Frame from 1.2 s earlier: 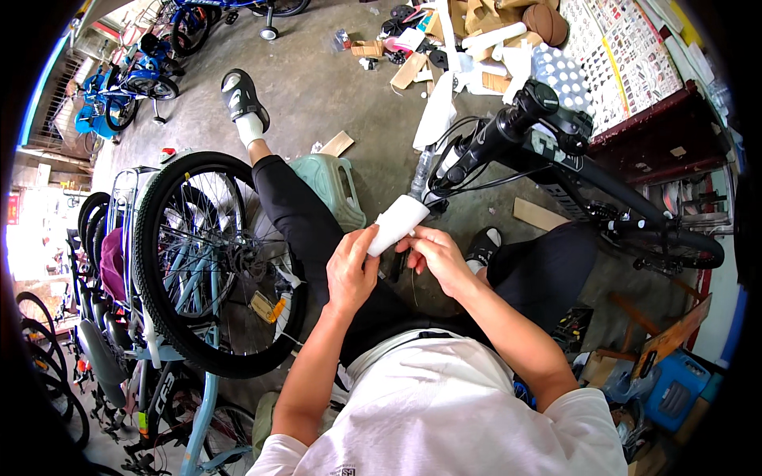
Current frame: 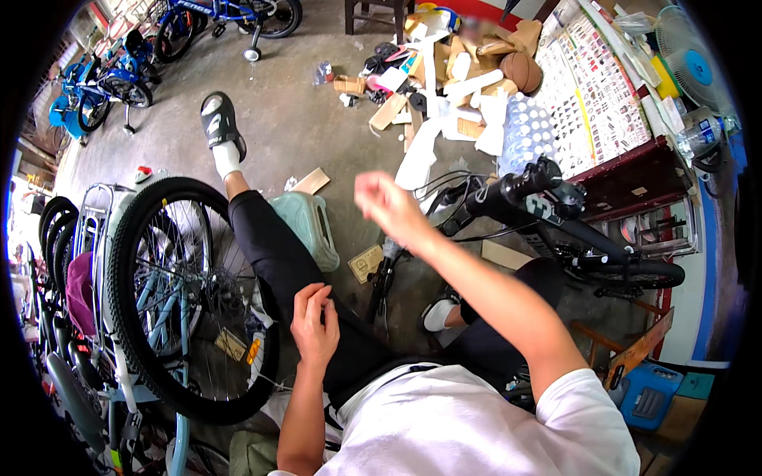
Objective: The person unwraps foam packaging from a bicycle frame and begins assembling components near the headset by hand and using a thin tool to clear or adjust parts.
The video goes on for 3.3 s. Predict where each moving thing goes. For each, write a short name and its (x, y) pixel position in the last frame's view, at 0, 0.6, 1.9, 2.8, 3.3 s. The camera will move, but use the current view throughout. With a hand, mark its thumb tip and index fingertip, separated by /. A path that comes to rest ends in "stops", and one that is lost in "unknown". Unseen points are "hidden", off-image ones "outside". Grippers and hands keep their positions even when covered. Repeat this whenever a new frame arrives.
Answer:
handlebar wrapped in plastic and white foam: (412, 205) (407, 209) (325, 160) (347, 196) (311, 160)
left hand: (328, 302)/(329, 290) (386, 263)/(380, 255) (355, 232)/(342, 239) (360, 273)/(339, 273) (333, 241)/(318, 249)
right hand: (365, 192)/(364, 184) (463, 291)/(458, 287) (410, 258)/(402, 249) (566, 116)/(550, 125) (545, 174)/(545, 155)

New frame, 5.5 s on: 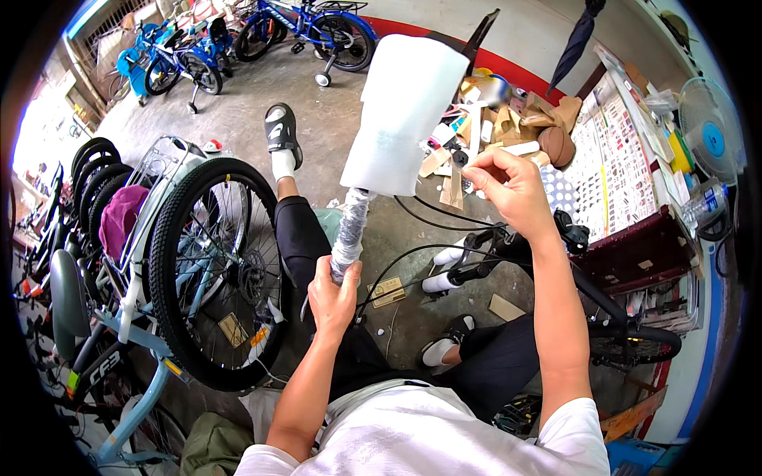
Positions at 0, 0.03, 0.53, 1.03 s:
small plastic packaging piece: (468, 187) (470, 186) (503, 195) hidden
right hand: (469, 172)/(469, 173) (473, 173)/(472, 175) (507, 194)/(507, 199) (436, 158)/(445, 148)

